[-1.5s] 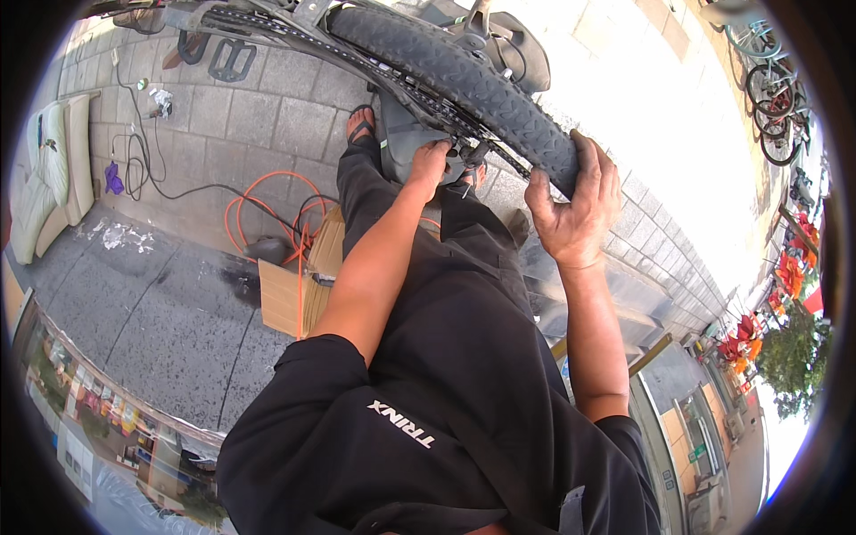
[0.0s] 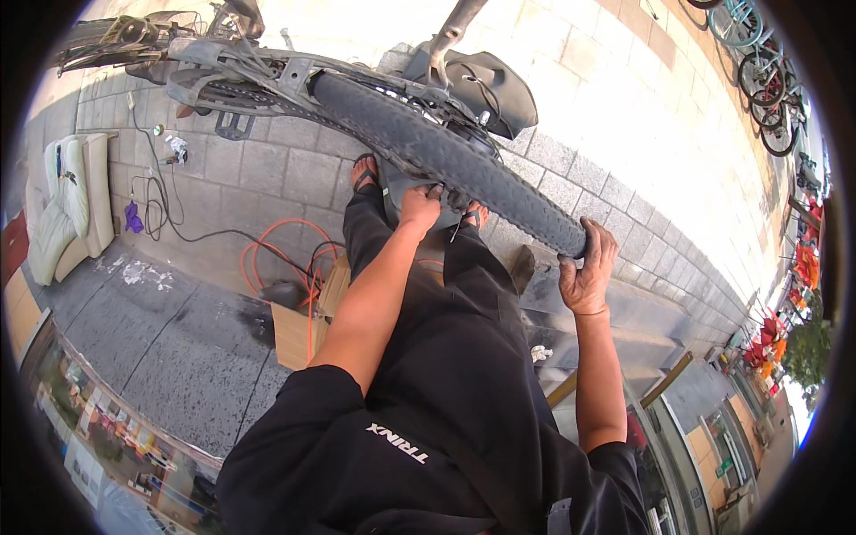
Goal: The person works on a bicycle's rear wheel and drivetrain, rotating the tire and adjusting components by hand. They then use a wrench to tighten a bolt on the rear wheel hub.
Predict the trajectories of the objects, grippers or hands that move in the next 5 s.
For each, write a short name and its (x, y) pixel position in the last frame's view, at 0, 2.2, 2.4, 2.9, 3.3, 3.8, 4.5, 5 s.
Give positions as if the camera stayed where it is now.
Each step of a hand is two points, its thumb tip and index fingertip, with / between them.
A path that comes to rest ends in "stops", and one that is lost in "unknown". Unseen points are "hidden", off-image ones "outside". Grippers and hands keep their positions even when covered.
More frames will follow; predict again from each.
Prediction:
bicycle rear wheel with black knobby tire: (448, 154) (445, 164) (444, 165) (444, 164) (439, 163) (442, 166) (431, 174) (429, 172)
left hand: (440, 189)/(440, 190) (429, 197)/(438, 197) (418, 214)/(421, 212) (421, 209)/(422, 211) (420, 204)/(424, 205) (423, 206)/(428, 198) (421, 194)/(416, 182) (408, 192)/(410, 183)
right hand: (561, 254)/(588, 220) (576, 307)/(579, 307) (553, 314)/(555, 313) (554, 309)/(556, 309) (552, 306)/(554, 306) (576, 272)/(592, 257) (573, 286)/(580, 284) (542, 306)/(546, 307)

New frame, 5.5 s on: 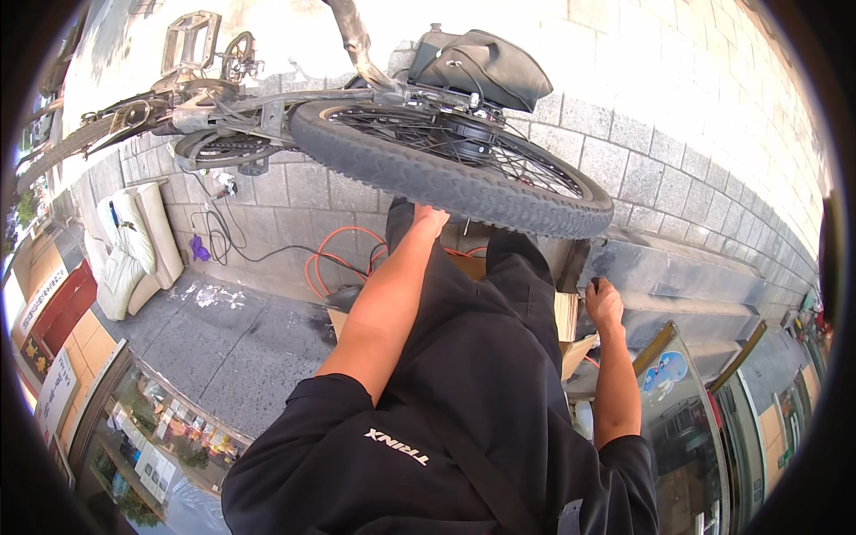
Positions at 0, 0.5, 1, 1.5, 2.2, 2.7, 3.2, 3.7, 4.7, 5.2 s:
bicycle rear wheel with black knobby tire: (452, 160) (455, 159) (442, 155) (413, 156) (465, 157) (398, 155) (394, 154) (421, 159) (476, 167) (478, 169)
left hand: (440, 186)/(440, 174) (454, 192)/(449, 178) (456, 197)/(454, 190) (459, 188)/(456, 187) (465, 195)/(454, 182) (468, 201)/(465, 194) (480, 206)/(477, 201) (477, 202)/(476, 203) (472, 201)/(471, 198) (473, 201)/(469, 199)
right hand: (591, 284)/(595, 284) (594, 267)/(597, 263) (596, 245)/(605, 225) (520, 231)/(545, 181) (591, 259)/(620, 221) (498, 239)/(515, 180) (495, 240)/(502, 172) (543, 249)/(557, 195) (618, 278)/(623, 271) (588, 224)/(607, 194)

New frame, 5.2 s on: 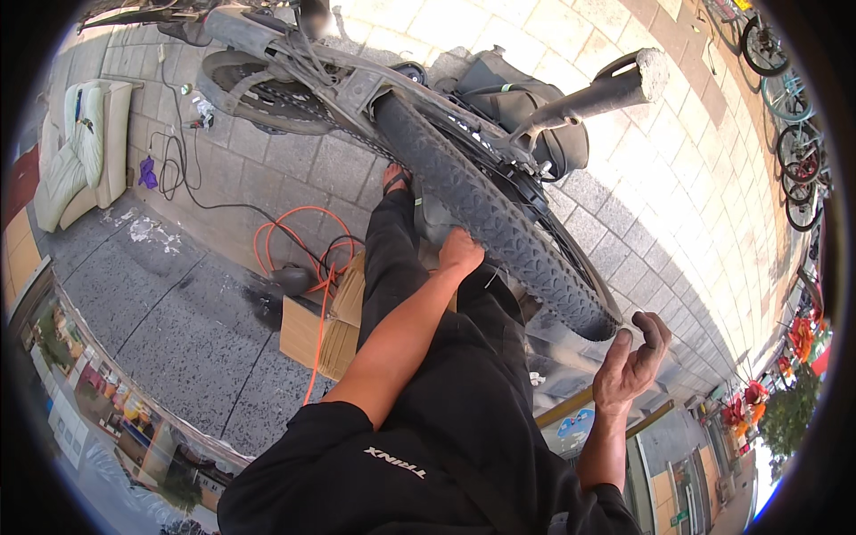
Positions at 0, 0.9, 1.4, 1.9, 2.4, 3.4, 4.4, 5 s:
bicycle rear wheel with black knobby tire: (492, 211) (493, 211) (497, 210) (496, 191) (497, 154) (514, 168) (498, 171) (503, 196)
left hand: (477, 241)/(471, 236) (477, 242)/(473, 238) (478, 237)/(475, 232) (482, 223)/(480, 219) (473, 211)/(464, 205) (458, 179)/(449, 145) (543, 177)/(521, 142) (540, 227)/(539, 199)
right hand: (621, 332)/(641, 315) (585, 365)/(589, 362) (578, 368)/(581, 368) (578, 357)/(580, 355) (592, 348)/(596, 341) (580, 290)/(627, 271) (559, 330)/(558, 330) (642, 312)/(638, 311)

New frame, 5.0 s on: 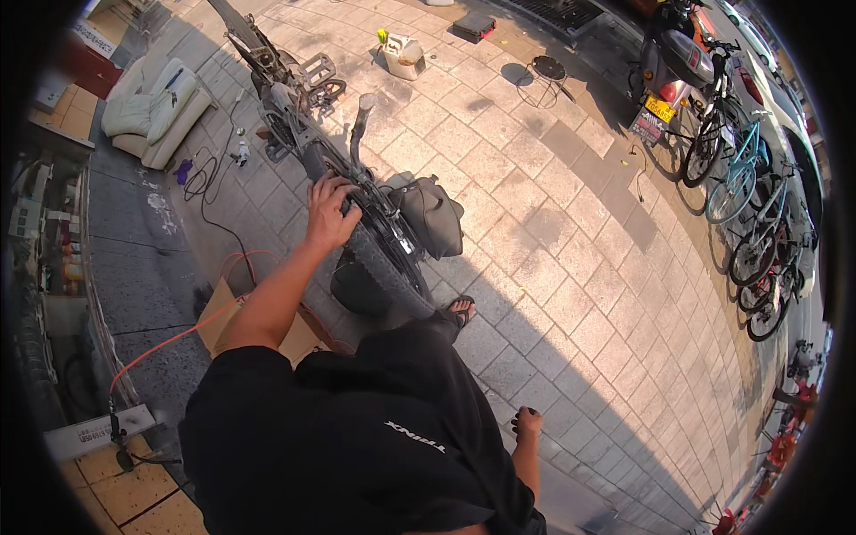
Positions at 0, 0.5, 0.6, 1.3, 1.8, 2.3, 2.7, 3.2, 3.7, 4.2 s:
bicycle rear wheel with black knobby tire: (374, 241) (362, 239) (363, 234) (348, 245) stops
left hand: (355, 209)/(355, 190) (345, 210)/(314, 216) (351, 222)/(321, 228) (469, 311)/(461, 323) (455, 119)/(443, 125) (422, 101)/(413, 112) (399, 84)/(395, 95) (368, 22)/(362, 30) (355, 1)/(350, 9) outside/(326, 1)
right hand: (524, 405)/(522, 407) (594, 377)/(592, 381) (604, 358)/(601, 362) (637, 246)/(634, 251) (630, 226)/(629, 232) (549, 63)/(553, 68) (520, 29)/(524, 34) (494, 25)/(500, 28) outside outside/(434, 2)

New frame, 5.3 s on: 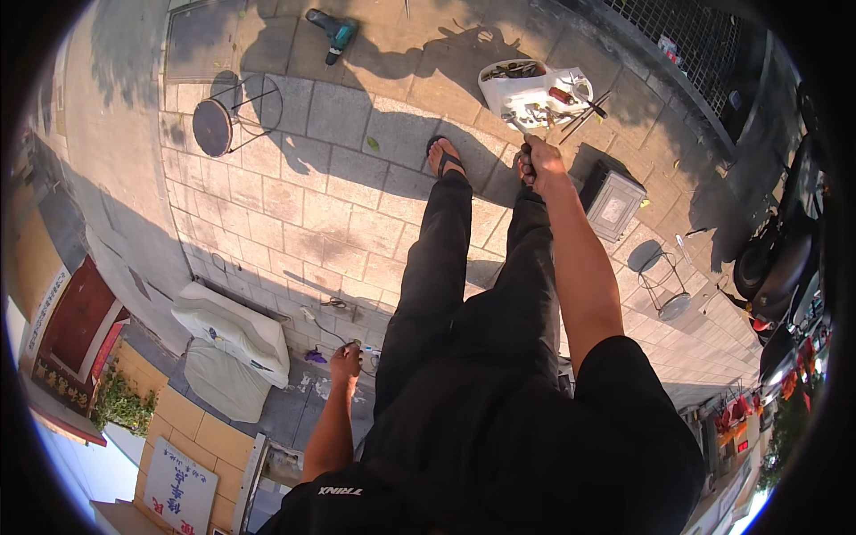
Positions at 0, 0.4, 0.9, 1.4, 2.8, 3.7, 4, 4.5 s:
silver combination wrench: (523, 136) (515, 137) (522, 253) (628, 399) (538, 375) (541, 427) (545, 424) (548, 420)
left hand: (356, 347)/(360, 347) (338, 329)/(340, 328) (399, 241)/(397, 212) (642, 400)/(645, 377) (686, 356)/(686, 346) (573, 474)/(572, 473) (546, 475)/(536, 480) (540, 462)/(534, 465)
right hand: (522, 142)/(519, 156) (496, 156)/(495, 167) (516, 303)/(497, 309) (613, 416)/(620, 397) (539, 376)/(532, 372) (541, 428)/(538, 425) (544, 425)/(542, 423) (548, 420)/(546, 418)

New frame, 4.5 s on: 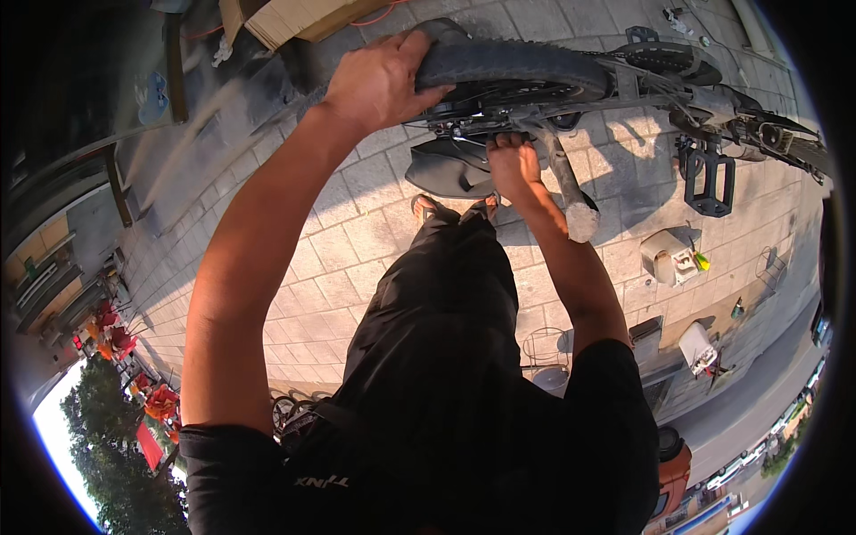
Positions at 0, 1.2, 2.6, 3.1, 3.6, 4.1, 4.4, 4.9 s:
bicycle rear wheel with black knobby tire: (495, 78) (506, 80) (500, 83) (498, 88) (488, 90) (512, 83) stops
left hand: (443, 87)/(426, 43) (441, 90)/(432, 50) (440, 92)/(427, 49) (437, 91)/(431, 47) (425, 89)/(434, 45) (438, 89)/(428, 51) stops
right hand: (496, 152)/(495, 144) (513, 159)/(511, 151) (493, 147)/(508, 150) (495, 148)/(505, 147) (488, 148)/(494, 142) (498, 151)/(516, 152) (501, 151)/(518, 152) (498, 146)/(507, 147)

